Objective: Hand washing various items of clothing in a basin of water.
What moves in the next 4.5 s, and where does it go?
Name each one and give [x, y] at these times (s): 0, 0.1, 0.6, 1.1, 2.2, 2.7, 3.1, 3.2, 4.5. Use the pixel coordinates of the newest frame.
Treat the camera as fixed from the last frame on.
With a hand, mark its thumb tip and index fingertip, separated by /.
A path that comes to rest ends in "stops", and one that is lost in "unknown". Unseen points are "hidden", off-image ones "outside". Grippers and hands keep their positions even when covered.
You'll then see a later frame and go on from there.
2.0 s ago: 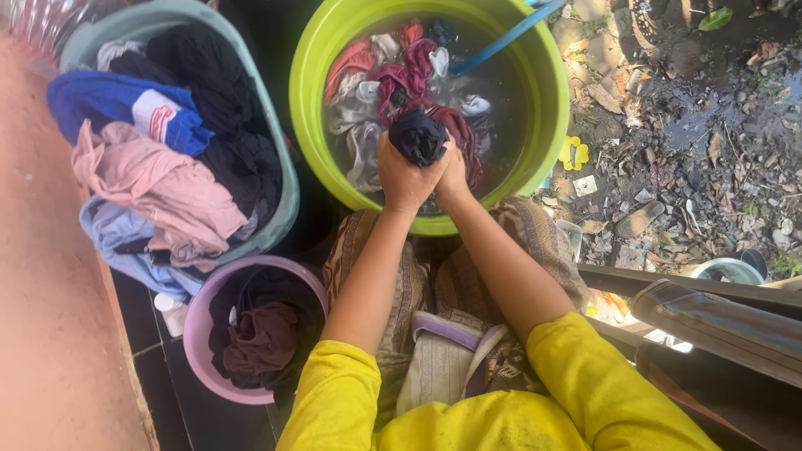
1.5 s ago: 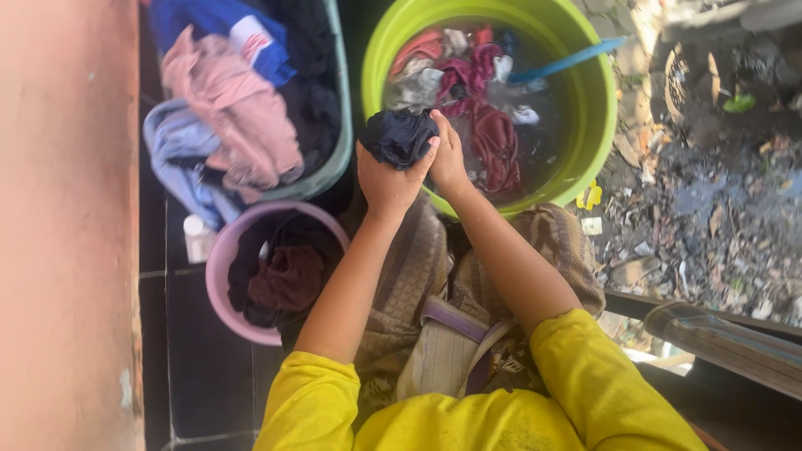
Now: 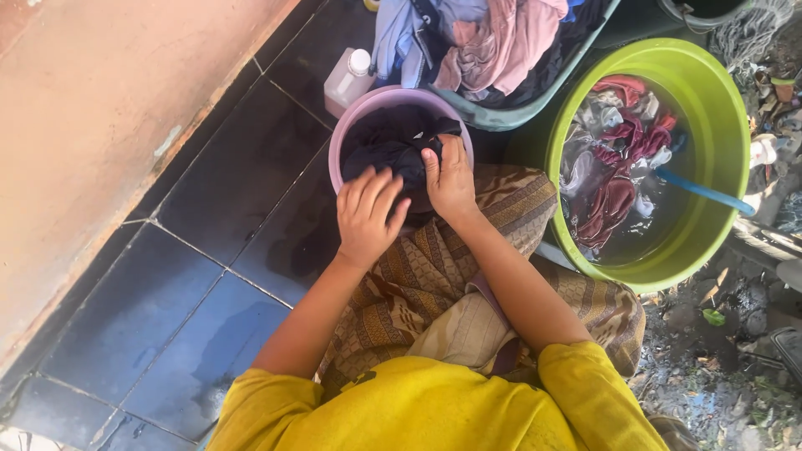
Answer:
small pale lavender cloth: [578, 173] [578, 173] [578, 173] [578, 173] [578, 173] [593, 185] [608, 196] [634, 225] [620, 218]
left hand: [410, 203]/[398, 190] [410, 196]/[400, 165] [413, 195]/[404, 156] [468, 179]/[466, 129] [631, 218]/[667, 191] [580, 215]/[588, 199] [617, 220]/[611, 219] [654, 223]/[656, 226] [616, 193]/[604, 203]
right hand: [427, 150]/[438, 137] [426, 153]/[439, 130] [429, 155]/[441, 120] [496, 140]/[538, 101] [634, 238]/[678, 215] [582, 236]/[585, 220] [583, 236]/[619, 216] [583, 231]/[638, 214] [632, 215]/[613, 229]

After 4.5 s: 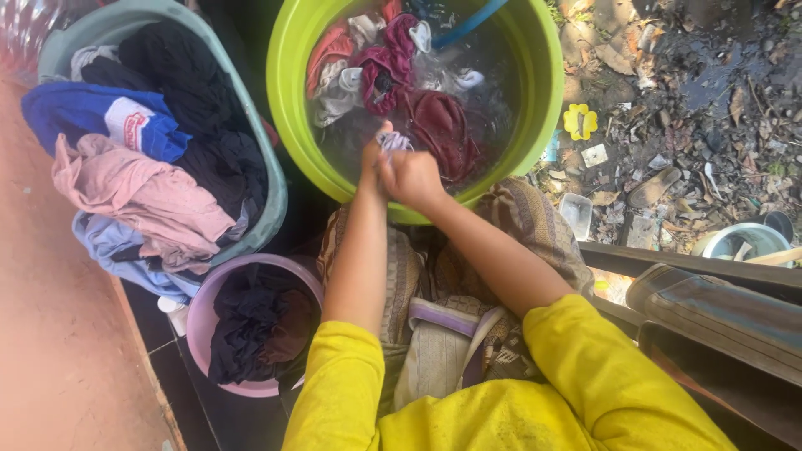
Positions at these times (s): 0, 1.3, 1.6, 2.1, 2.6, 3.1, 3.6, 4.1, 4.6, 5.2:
small pale lavender cloth: [395, 144] [403, 152] [398, 145] [411, 125] [399, 158] [394, 118] [388, 133] [399, 139] [393, 130] [397, 147]
left hand: [383, 117]/[388, 133] [394, 129]/[409, 134] [381, 124]/[398, 125] [382, 111]/[389, 106] [387, 125]/[405, 128] [360, 114]/[368, 107] [399, 154]/[394, 154] [372, 110]/[395, 124] [374, 113]/[396, 120] [365, 112]/[396, 115]
right hand: [379, 152]/[394, 167] [407, 113]/[414, 132] [400, 115]/[404, 130] [416, 108]/[413, 92] [386, 129]/[397, 137] [434, 88]/[428, 88] [399, 172]/[405, 162] [373, 173]/[372, 171] [388, 138]/[399, 156] [394, 131]/[392, 135]

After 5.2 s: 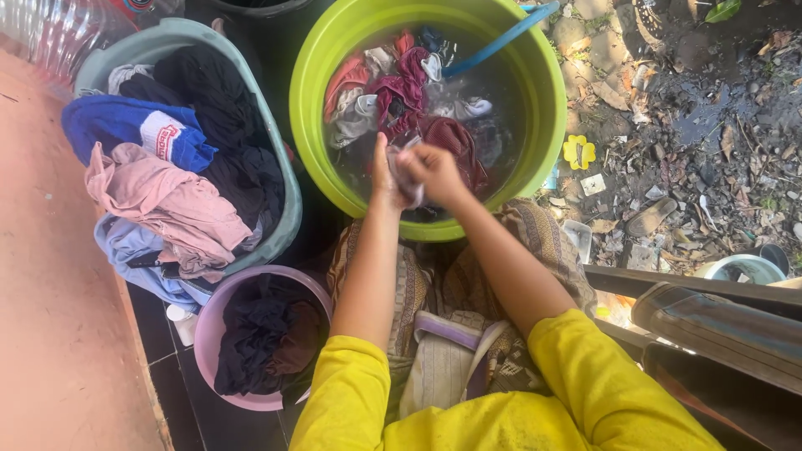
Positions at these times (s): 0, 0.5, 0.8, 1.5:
small pale lavender cloth: [406, 170] [421, 182] [418, 167] [420, 155]
left hand: [377, 137]/[406, 140] [403, 141]/[423, 152] [406, 143]/[410, 148] [427, 151]/[423, 152]
right hand: [404, 155]/[402, 159] [421, 136]/[425, 145] [445, 127]/[407, 140] [417, 164]/[419, 166]

